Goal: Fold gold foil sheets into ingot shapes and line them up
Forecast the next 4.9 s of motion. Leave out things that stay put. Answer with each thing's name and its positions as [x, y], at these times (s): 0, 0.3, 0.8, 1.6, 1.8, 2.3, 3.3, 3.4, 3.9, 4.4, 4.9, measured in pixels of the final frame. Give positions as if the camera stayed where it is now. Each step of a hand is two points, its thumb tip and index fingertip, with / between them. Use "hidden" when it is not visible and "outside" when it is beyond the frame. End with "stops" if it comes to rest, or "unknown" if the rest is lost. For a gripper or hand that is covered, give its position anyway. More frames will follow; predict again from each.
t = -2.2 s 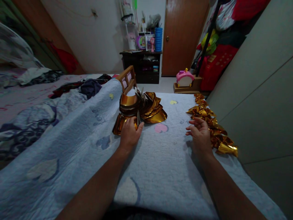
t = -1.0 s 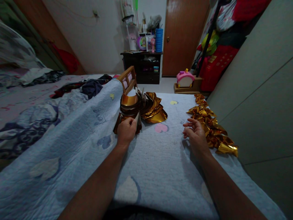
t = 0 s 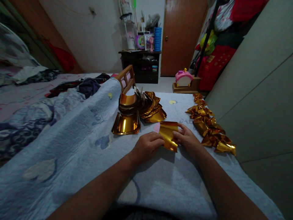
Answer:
gold foil sheet: [168, 135] [173, 138] [171, 137] [163, 146] [162, 145] [160, 146] [163, 143] stops
left hand: [161, 143]/[166, 146] [159, 146]/[165, 146] [162, 142]/[164, 131] [159, 143]/[162, 135] [160, 142]/[163, 137] [164, 139]/[162, 137] [160, 138]/[160, 139] [161, 138]/[160, 139] [161, 136]/[158, 138] stops
right hand: [172, 131]/[172, 125] [173, 133]/[173, 132] [171, 141]/[169, 136] [166, 153]/[165, 158] [166, 148]/[166, 154] [165, 144]/[166, 145] [167, 138]/[168, 139] [168, 137]/[168, 140] [168, 137]/[170, 139] stops

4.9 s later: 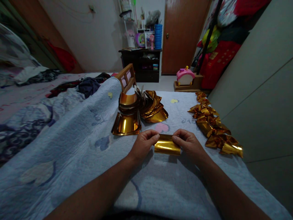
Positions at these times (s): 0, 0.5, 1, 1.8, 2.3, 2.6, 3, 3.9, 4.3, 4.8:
left hand: [161, 136]/[160, 138] [161, 136]/[161, 139] [161, 135]/[161, 138] [160, 135]/[161, 137] [159, 135]/[159, 136] [158, 137]/[159, 136] [157, 138]/[159, 136] [163, 148]/[164, 147] [164, 149]/[165, 145] [160, 152]/[166, 143]
right hand: [171, 137]/[174, 141] [171, 137]/[173, 141] [171, 137]/[173, 140] [173, 136]/[172, 140] [172, 137]/[170, 140] [170, 138]/[171, 138] [170, 138]/[170, 135] [171, 138]/[171, 140] [168, 143]/[166, 145] [166, 147]/[163, 145]

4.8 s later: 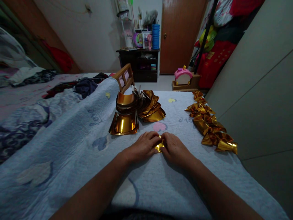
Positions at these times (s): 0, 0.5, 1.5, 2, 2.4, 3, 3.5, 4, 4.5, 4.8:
gold foil sheet: [160, 144] [161, 144] [160, 144] [162, 139] [160, 138] [160, 131] [162, 130] [161, 140] stops
left hand: [157, 150]/[163, 142] [158, 151]/[164, 142] [159, 158]/[163, 141] [159, 144]/[161, 144] [160, 143]/[164, 142] [156, 136]/[158, 135] [157, 137]/[160, 135] [159, 147]/[159, 147] [158, 144]/[158, 146] [157, 143]/[156, 144]
right hand: [163, 146]/[161, 144] [163, 148]/[164, 132] [167, 152]/[166, 149] [166, 144]/[163, 146] [162, 143]/[158, 143] [172, 134]/[168, 135] [169, 139]/[165, 137] [167, 143]/[165, 146] [167, 141]/[166, 145] [167, 140]/[168, 142]

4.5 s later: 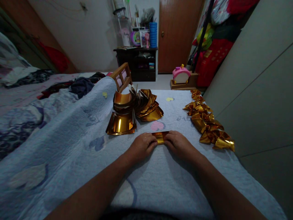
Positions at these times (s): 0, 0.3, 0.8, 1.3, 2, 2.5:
left hand: [156, 144]/[157, 146] [155, 142]/[154, 144] [154, 140]/[152, 143] [154, 140]/[152, 142] [156, 141]/[156, 141] [158, 143]/[160, 142]
right hand: [165, 141]/[164, 144] [165, 139]/[166, 142] [165, 139]/[168, 140] stops

